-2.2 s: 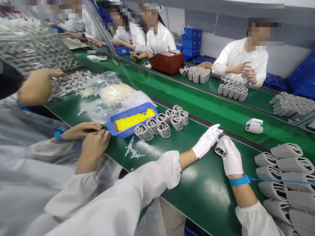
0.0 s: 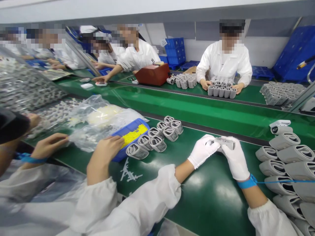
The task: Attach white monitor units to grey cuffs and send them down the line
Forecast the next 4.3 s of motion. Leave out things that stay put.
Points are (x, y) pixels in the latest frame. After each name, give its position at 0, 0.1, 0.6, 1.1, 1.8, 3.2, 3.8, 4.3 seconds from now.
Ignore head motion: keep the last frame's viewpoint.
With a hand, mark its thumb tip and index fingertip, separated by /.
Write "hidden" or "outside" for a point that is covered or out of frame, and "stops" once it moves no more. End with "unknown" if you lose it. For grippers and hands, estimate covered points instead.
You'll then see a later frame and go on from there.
grey rolled cuff: (226, 144) (226, 144) (225, 146) (222, 145) (217, 150) (220, 154) (220, 149) (218, 151)
left hand: (219, 144)/(216, 142) (219, 145)/(216, 143) (219, 143)/(216, 143) (214, 135)/(214, 138) (200, 135)/(211, 129) (218, 151)/(220, 133) (219, 145)/(221, 142) (220, 149)/(221, 145)
right hand: (221, 146)/(226, 138) (221, 146)/(225, 139) (225, 145)/(224, 139) (217, 152)/(222, 136) (221, 145)/(217, 139) (220, 146)/(220, 141) (216, 153)/(215, 141) (222, 149)/(220, 138)

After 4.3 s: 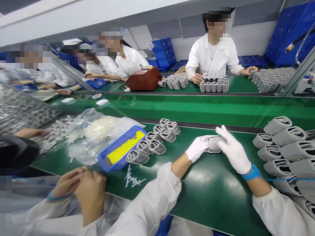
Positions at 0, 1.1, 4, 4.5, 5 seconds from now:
grey rolled cuff: (214, 144) (219, 149) hidden hidden hidden
grey rolled cuff: (167, 135) (167, 135) (169, 135) (190, 132) (208, 130)
right hand: (218, 142)/(215, 132) (218, 140)/(216, 135) (170, 141)/(171, 136) unknown

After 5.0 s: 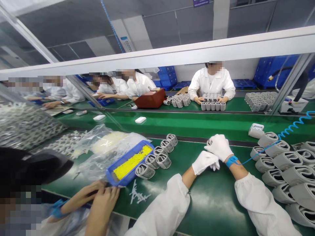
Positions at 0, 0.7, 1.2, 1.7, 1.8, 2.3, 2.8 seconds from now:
grey rolled cuff: hidden (224, 152) (228, 156) (226, 200) (226, 199) (226, 187) (225, 165)
grey rolled cuff: (210, 144) (217, 151) (215, 150) (234, 149) (240, 150) (242, 153) (242, 153)
left hand: (215, 153)/(216, 160) (221, 158)/(221, 145) (218, 154)/(216, 145) (231, 157)/(232, 141) (235, 153)/(236, 143) (234, 147)/(233, 144) (220, 137)/(222, 136)
right hand: (208, 146)/(214, 143) (223, 156)/(219, 145) (228, 148)/(228, 145) (214, 185)/(209, 191) (214, 186)/(207, 190) (218, 167)/(208, 175) (221, 150)/(215, 151)

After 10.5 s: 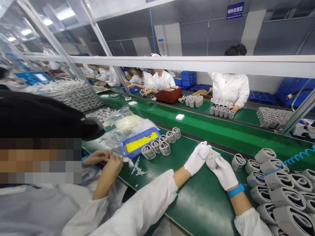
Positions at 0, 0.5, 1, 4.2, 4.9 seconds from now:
grey rolled cuff: (213, 159) (210, 152) (214, 151) (186, 136) (199, 136)
white monitor unit: (204, 151) (205, 145) (209, 144) (184, 135) (202, 132)
white monitor unit: (180, 117) (180, 117) (180, 117) (180, 117) (196, 120)
left hand: (201, 144)/(205, 142) (207, 150)/(212, 145) (211, 154)/(214, 144) (205, 144)/(204, 133) (203, 142)/(204, 138)
right hand: (216, 157)/(213, 151) (215, 156)/(213, 152) (215, 155)/(214, 152) (205, 143)/(209, 134) unknown

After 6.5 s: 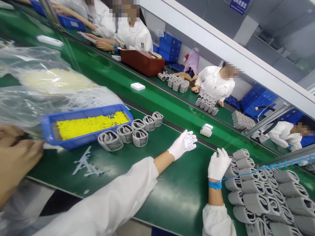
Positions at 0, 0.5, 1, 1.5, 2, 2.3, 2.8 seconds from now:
grey rolled cuff: (218, 156) (218, 156) (205, 148) (200, 147) (193, 147) (194, 147) (195, 150)
left hand: (187, 129)/(192, 133) (191, 133)/(196, 136) (191, 133)/(195, 136) (193, 136)/(195, 132) (192, 135)/(196, 132) (195, 138)/(199, 135) (189, 137)/(194, 134)
right hand: (216, 153)/(217, 149) (207, 148)/(215, 143) (207, 144)/(209, 141) unknown

